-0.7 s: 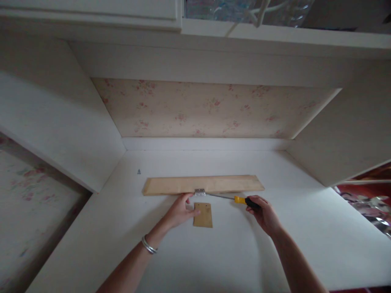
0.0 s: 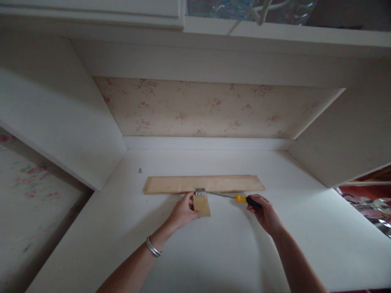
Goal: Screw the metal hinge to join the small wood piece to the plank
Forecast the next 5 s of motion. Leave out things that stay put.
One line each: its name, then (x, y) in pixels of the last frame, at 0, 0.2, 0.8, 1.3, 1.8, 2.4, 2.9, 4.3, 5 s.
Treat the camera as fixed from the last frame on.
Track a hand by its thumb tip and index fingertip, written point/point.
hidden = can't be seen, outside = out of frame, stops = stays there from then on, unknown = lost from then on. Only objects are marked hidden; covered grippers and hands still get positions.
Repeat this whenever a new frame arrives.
yellow and black screwdriver: (240, 199) (240, 198) (247, 198) (236, 185) (220, 184) (210, 179) (196, 175) stops
left hand: (202, 215)/(198, 196) (199, 203)/(200, 198) (198, 202)/(199, 197) (201, 196)/(201, 196) unknown
right hand: (252, 197)/(250, 197) (252, 198)/(251, 198) (260, 200)/(260, 198) (251, 178)/(251, 177) (227, 175)/(230, 174) (211, 171)/(215, 169) (192, 172)/(193, 165) (191, 172)/(195, 161) (193, 172)/(196, 162)

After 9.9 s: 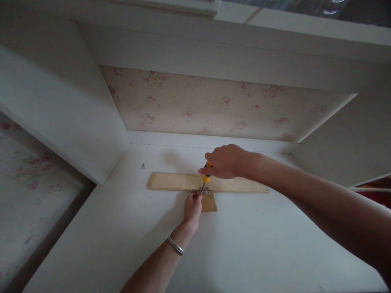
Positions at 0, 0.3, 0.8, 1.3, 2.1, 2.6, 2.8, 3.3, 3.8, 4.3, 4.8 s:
right hand: (203, 172)/(210, 163) (204, 172)/(210, 163) (205, 176)/(207, 165) (200, 173)/(207, 163) (203, 174)/(207, 165) (202, 177)/(204, 164) (203, 173)/(206, 164) (204, 176)/(206, 165) (202, 179)/(201, 164) (204, 176)/(208, 164) (210, 179)/(206, 170)

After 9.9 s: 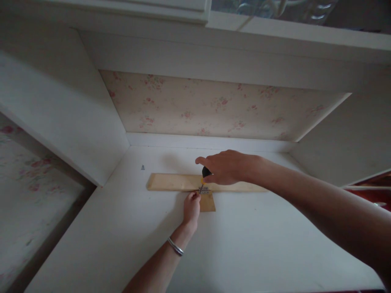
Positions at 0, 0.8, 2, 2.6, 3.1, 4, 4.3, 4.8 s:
right hand: (204, 179)/(202, 166) (200, 178)/(204, 167) (202, 186)/(199, 171) (195, 178)/(208, 169) (202, 182)/(195, 168) (200, 183)/(205, 176) (198, 186)/(203, 176) (196, 180)/(207, 172)

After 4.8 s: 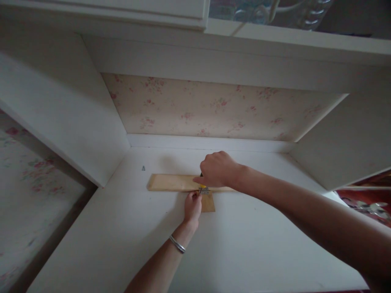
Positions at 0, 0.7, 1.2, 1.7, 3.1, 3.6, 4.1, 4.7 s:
yellow and black screwdriver: (202, 181) (212, 173) (237, 193) (248, 204) (247, 206) (248, 215) (248, 215) (222, 215)
left hand: (201, 193)/(202, 195) (200, 193)/(202, 196) (201, 192)/(202, 194) (202, 197)/(199, 193) (156, 182)/(156, 183) (149, 167)/(143, 170) (148, 169)/(145, 170) (171, 175)/(171, 180)
right hand: (196, 179)/(206, 171) (211, 161)/(229, 163) (249, 183)/(261, 204) (263, 201)/(270, 222) (263, 207)/(265, 224) (265, 217)/(266, 236) (266, 217)/(266, 235) (241, 220)/(237, 231)

